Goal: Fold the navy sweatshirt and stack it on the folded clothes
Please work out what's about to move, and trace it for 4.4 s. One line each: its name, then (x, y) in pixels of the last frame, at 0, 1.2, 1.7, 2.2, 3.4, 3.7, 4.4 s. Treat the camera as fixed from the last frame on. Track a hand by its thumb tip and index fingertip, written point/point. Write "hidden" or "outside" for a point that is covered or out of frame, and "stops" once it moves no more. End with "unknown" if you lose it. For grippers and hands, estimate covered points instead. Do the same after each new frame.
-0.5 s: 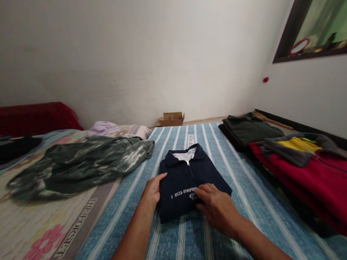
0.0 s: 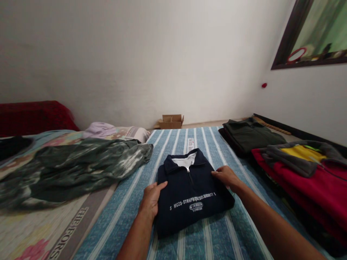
navy half-zip sweatshirt: (192, 191) (193, 164) (242, 115) hidden (254, 126) (255, 125) (267, 122)
right hand: (213, 173)/(215, 178) (212, 145)/(209, 143) (260, 102)/(257, 101) unknown

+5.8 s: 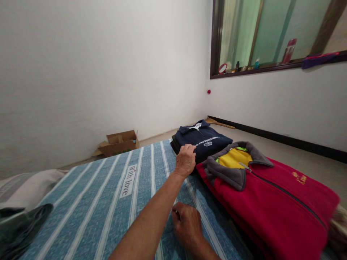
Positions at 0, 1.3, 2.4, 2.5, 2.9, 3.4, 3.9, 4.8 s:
left hand: (193, 155)/(197, 153) (190, 158)/(196, 157) (196, 158)/(197, 157) (195, 157)/(197, 158) (190, 157)/(191, 160) (192, 163)/(194, 162) (195, 157)/(197, 158) (179, 202)/(179, 209)

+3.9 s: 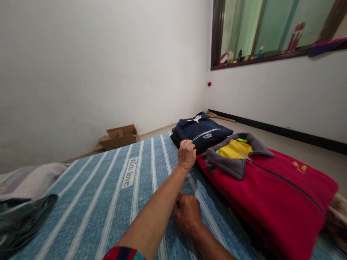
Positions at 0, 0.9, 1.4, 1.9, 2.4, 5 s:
left hand: (195, 149)/(196, 150) (178, 191)/(179, 198) outside unknown
right hand: (176, 204)/(170, 203) (175, 201)/(172, 200) (177, 202)/(175, 200) (181, 202)/(177, 201) (182, 203)/(178, 202) (129, 200)/(132, 204)

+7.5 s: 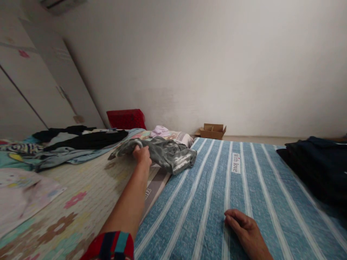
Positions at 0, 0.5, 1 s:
green tie-dye garment: (158, 154) (187, 179) (221, 207)

